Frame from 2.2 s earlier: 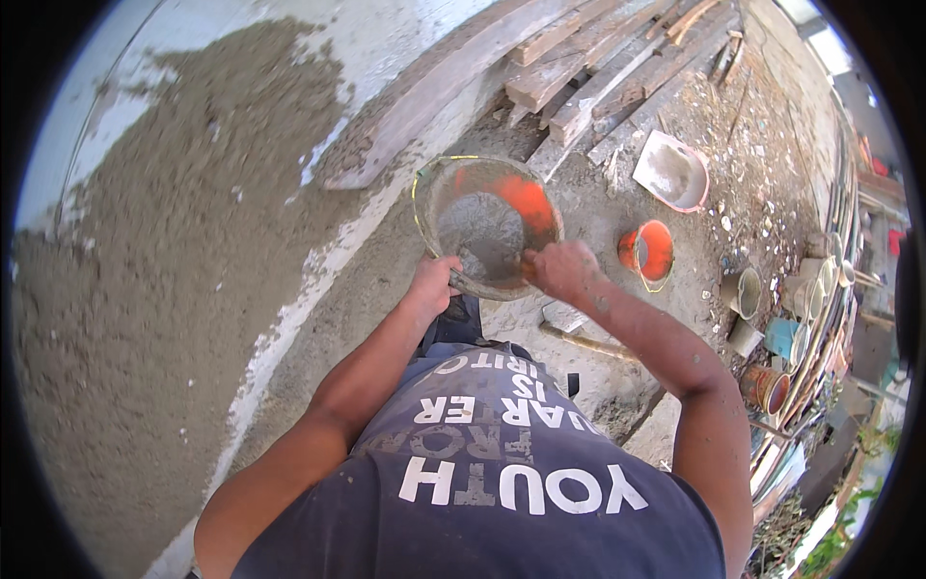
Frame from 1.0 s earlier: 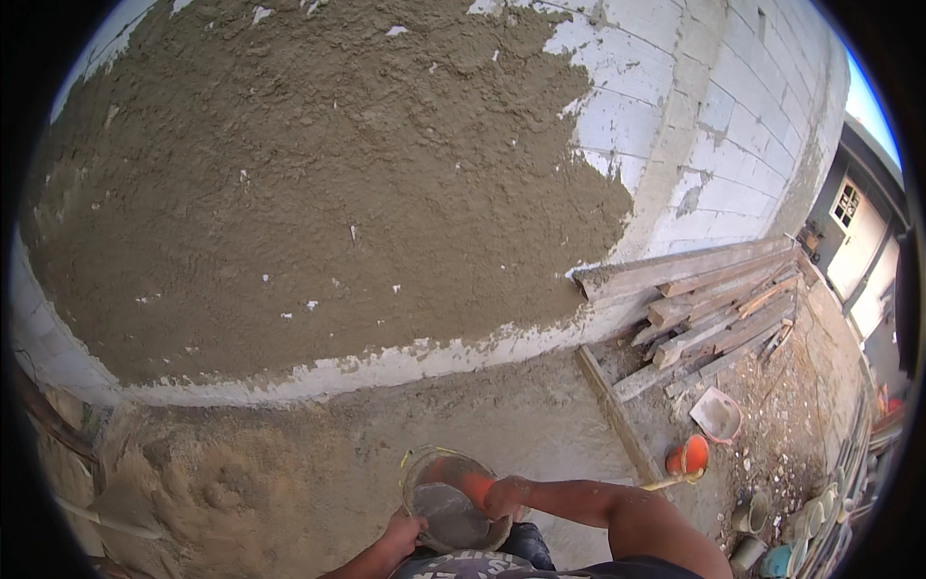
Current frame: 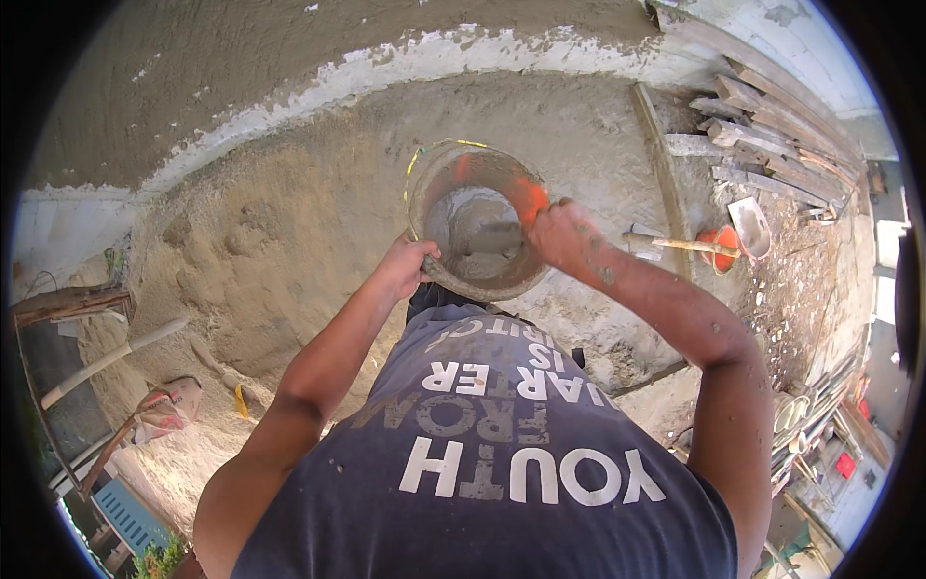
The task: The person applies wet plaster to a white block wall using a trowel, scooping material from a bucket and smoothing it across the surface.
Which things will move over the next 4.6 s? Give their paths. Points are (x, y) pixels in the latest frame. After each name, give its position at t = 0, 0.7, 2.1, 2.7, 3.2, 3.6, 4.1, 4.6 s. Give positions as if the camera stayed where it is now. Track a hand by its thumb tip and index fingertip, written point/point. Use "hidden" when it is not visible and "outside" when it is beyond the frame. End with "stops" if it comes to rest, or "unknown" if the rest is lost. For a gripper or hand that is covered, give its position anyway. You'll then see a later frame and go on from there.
mortar-coated orange bucket with yellow handle: (480, 223) (487, 241) (494, 224) (497, 221) (507, 223) (521, 196) (553, 117) (537, 41)
steel trowel with wooden handle: (514, 232) (511, 269) (515, 205) (532, 223) (514, 257) (551, 233) (651, 159) (761, 26)
left hand: (438, 252)/(441, 233) (447, 273)/(448, 248) (453, 251)/(453, 231) (458, 249)/(458, 229) (466, 245)/(467, 225) (478, 219)/(478, 197) (513, 120)/(511, 110) (499, 37)/(502, 32)
right hand: (542, 244)/(542, 233) (527, 277)/(532, 272) (547, 213)/(548, 205) (560, 236)/(564, 232) (532, 273)/(536, 259) (563, 259)/(566, 253) (646, 180)/(641, 177) (734, 1)/(753, 21)

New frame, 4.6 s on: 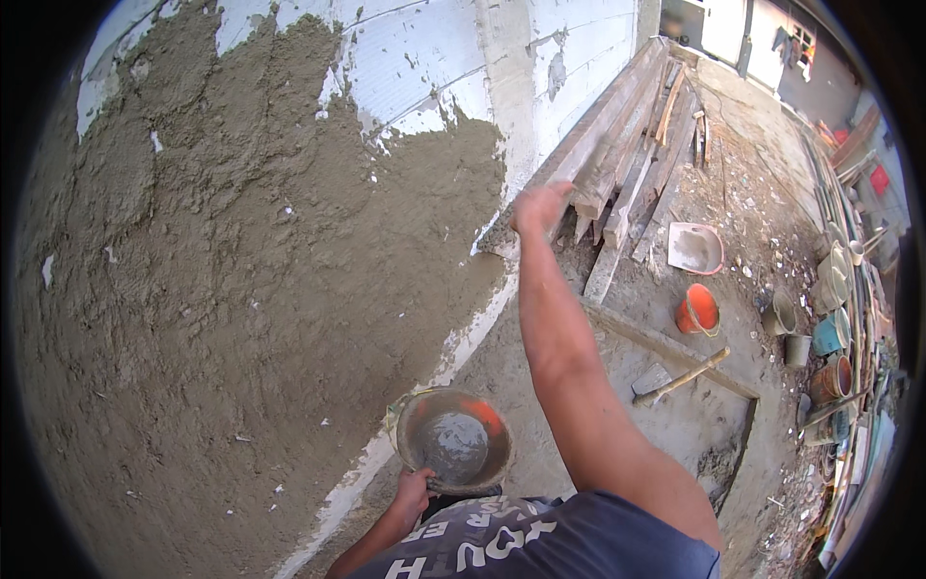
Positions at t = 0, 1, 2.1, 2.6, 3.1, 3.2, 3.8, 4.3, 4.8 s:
mortar-coated orange bucket with yellow handle: (453, 440) (468, 498) (386, 485) (388, 488) (436, 516) (432, 520) (440, 483) (381, 490) (380, 492)
steel trowel with wooden handle: (579, 185) (490, 509) (554, 294) (439, 363) (470, 512) (460, 532) (458, 530) (556, 300) (381, 439)
left hand: (430, 476)/(423, 459) (434, 515)/(435, 498) (360, 502)/(361, 482) (359, 512)/(357, 493) (397, 525)/(402, 502) (401, 526)/(405, 503) (396, 504)/(398, 481) (349, 504)/(353, 489) (351, 512)/(351, 495)
right hand: (536, 192)/(567, 186) (505, 509)/(516, 508) (524, 299)/(538, 300) (444, 412)/(434, 397) (474, 517)/(482, 513) (473, 531)/(483, 532) (466, 545)/(457, 544) (488, 302)/(506, 302) (395, 483)/(398, 464)

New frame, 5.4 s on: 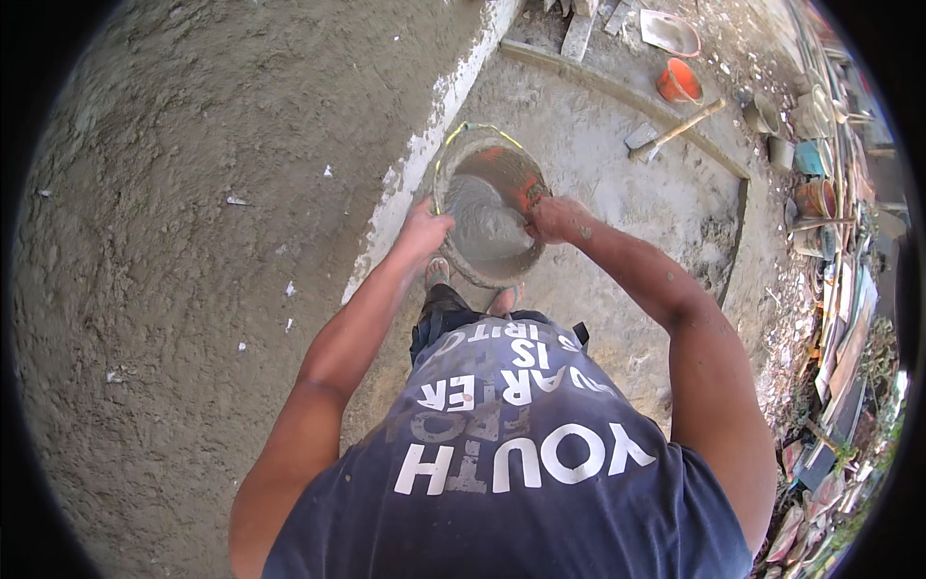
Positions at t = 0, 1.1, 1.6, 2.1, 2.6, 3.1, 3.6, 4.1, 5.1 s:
mortar-coated orange bucket with yellow handle: (492, 211) (451, 156) (434, 145) (517, 161) (539, 170) (506, 128) (441, 151) (459, 178) (541, 215)
steel trowel with wooden handle: (515, 229) outside outside (535, 145) (544, 213) (610, 111) hidden (507, 169) (551, 259)
left hand: (452, 224)/(451, 200) (413, 176)/(413, 160) (402, 172)/(398, 157) (473, 167)/(479, 149) (491, 178)/(494, 159) (459, 146)/(456, 131) (405, 177)/(403, 163) (418, 207)/(415, 188) (490, 236)/(489, 211)
right hand: (532, 229)/(541, 228) outside outside (551, 173)/(555, 169) (568, 228)/(558, 235) (623, 135)/(611, 129) unknown

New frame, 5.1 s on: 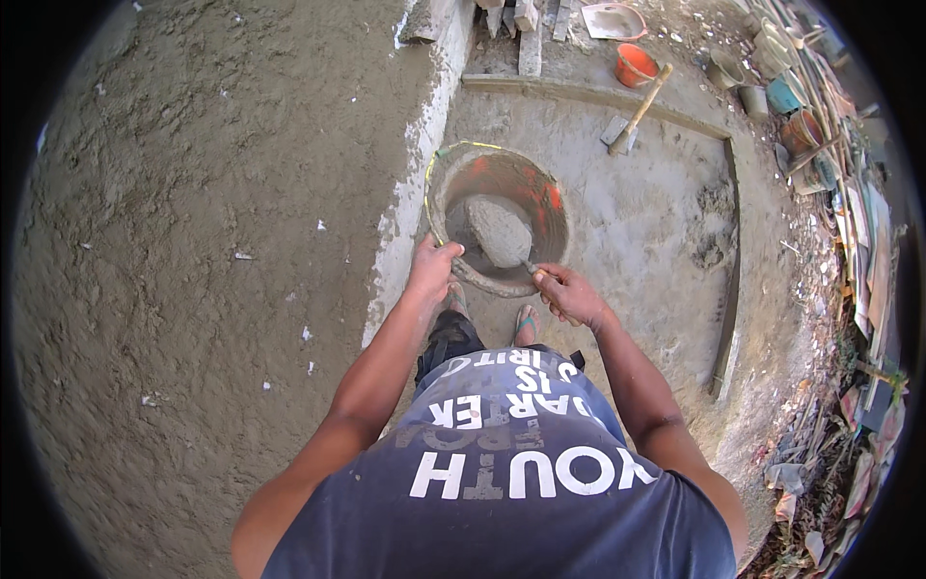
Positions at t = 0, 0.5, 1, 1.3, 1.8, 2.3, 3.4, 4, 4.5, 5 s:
mortar-coated orange bucket with yellow handle: (501, 221) (435, 237) (373, 288) (401, 287) (488, 272) (505, 254) (397, 226) (439, 244) (510, 235) (514, 225)
steel trowel with wooden handle: (519, 258) (583, 109) hidden (416, 269) (512, 237) (512, 292) hidden (475, 223) (537, 214) (522, 267)
left hand: (459, 251)/(455, 231) (397, 272)/(396, 255) (362, 327)/(350, 313) (384, 327)/(375, 309) (449, 303)/(447, 279) (462, 275)/(462, 251) (379, 257)/(374, 246) (409, 275)/(405, 257) (469, 258)/(468, 232) (471, 246)/(468, 224)
right hand: (538, 280)/(535, 277) (557, 123)/(569, 123) (108, 66)/(129, 28) (433, 288)/(428, 271) (530, 267)/(531, 260) (527, 295)/(527, 298) unknown

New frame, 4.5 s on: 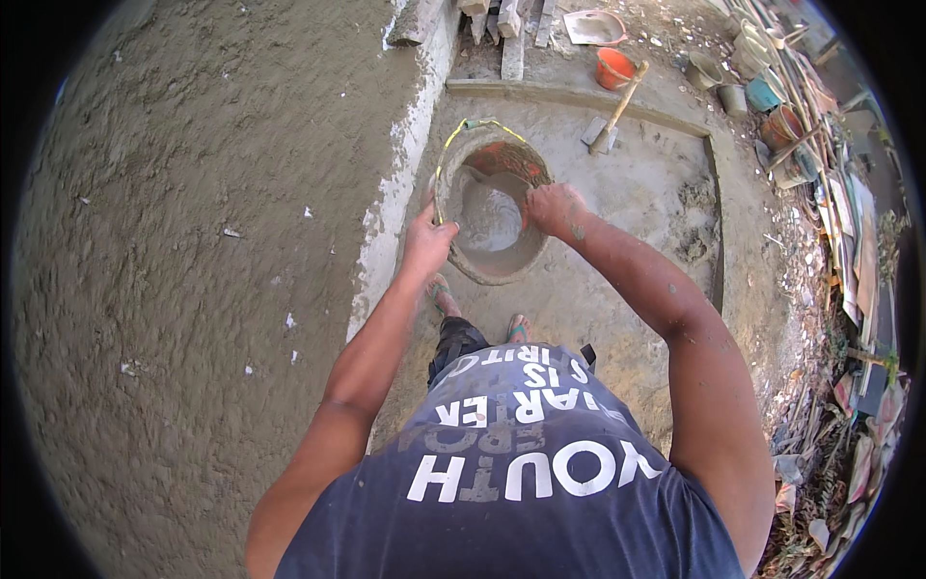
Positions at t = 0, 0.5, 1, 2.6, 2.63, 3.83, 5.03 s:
mortar-coated orange bucket with yellow handle: (492, 207) (496, 197) (438, 163) (501, 182) (509, 181) (380, 247) (475, 246)
steel trowel with wooden handle: (518, 191) (504, 238) (542, 68) (525, 170) (533, 179) outside (506, 208)
left hand: (452, 229)/(451, 206) (455, 217)/(452, 198) (410, 188)/(407, 176) (462, 202)/(460, 180) (465, 203)/(464, 181) (362, 279)/(355, 268) (436, 277)/(431, 252)
right hand: (530, 209)/(532, 200) (522, 245)/(516, 250) (548, 88)/(545, 85) (538, 186)/(543, 181) (544, 194)/(548, 189) outside (524, 242)/(525, 226)

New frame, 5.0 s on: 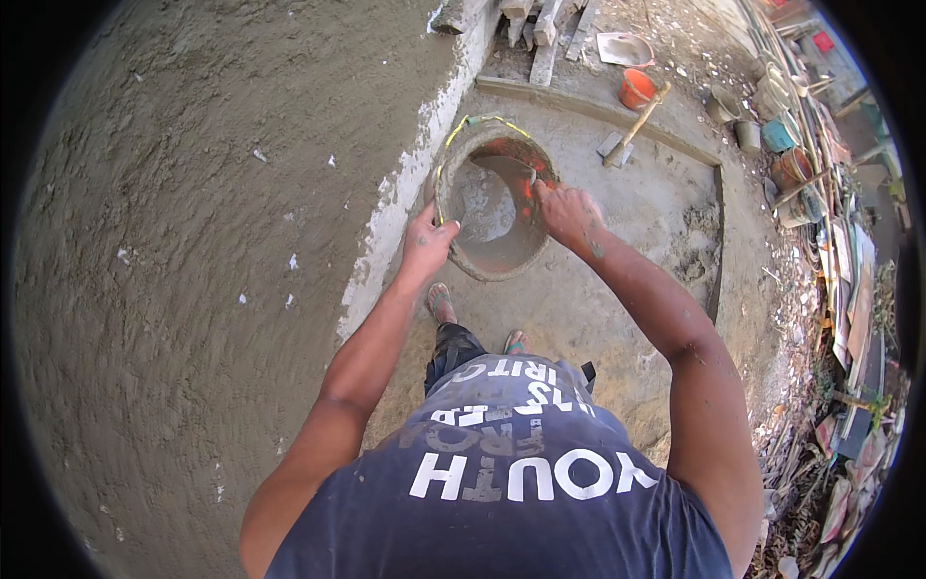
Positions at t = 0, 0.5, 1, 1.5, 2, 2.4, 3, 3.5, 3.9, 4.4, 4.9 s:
mortar-coated orange bucket with yellow handle: (495, 201) (511, 195) (430, 195) (361, 277) (406, 246) (476, 198) (526, 191) (434, 185) (370, 271) (378, 286) (476, 282)
steel trowel with wooden handle: (528, 175) (507, 239) (574, 92) hidden (423, 222) (491, 203) (527, 234) (540, 117) hidden (387, 261) (495, 261)
left hand: (454, 223)/(452, 201) (464, 205)/(464, 185) (397, 229)/(388, 211) (343, 303)/(333, 292) (372, 279)/(366, 259) (431, 230)/(428, 208) (476, 187)/(481, 164) (398, 211)/(391, 197) (350, 294)/(344, 284) (352, 321)/(344, 304) (426, 299)/(428, 275)
right hand: (541, 209)/(542, 195) (524, 244)/(520, 246) (569, 114)/(575, 105) unknown

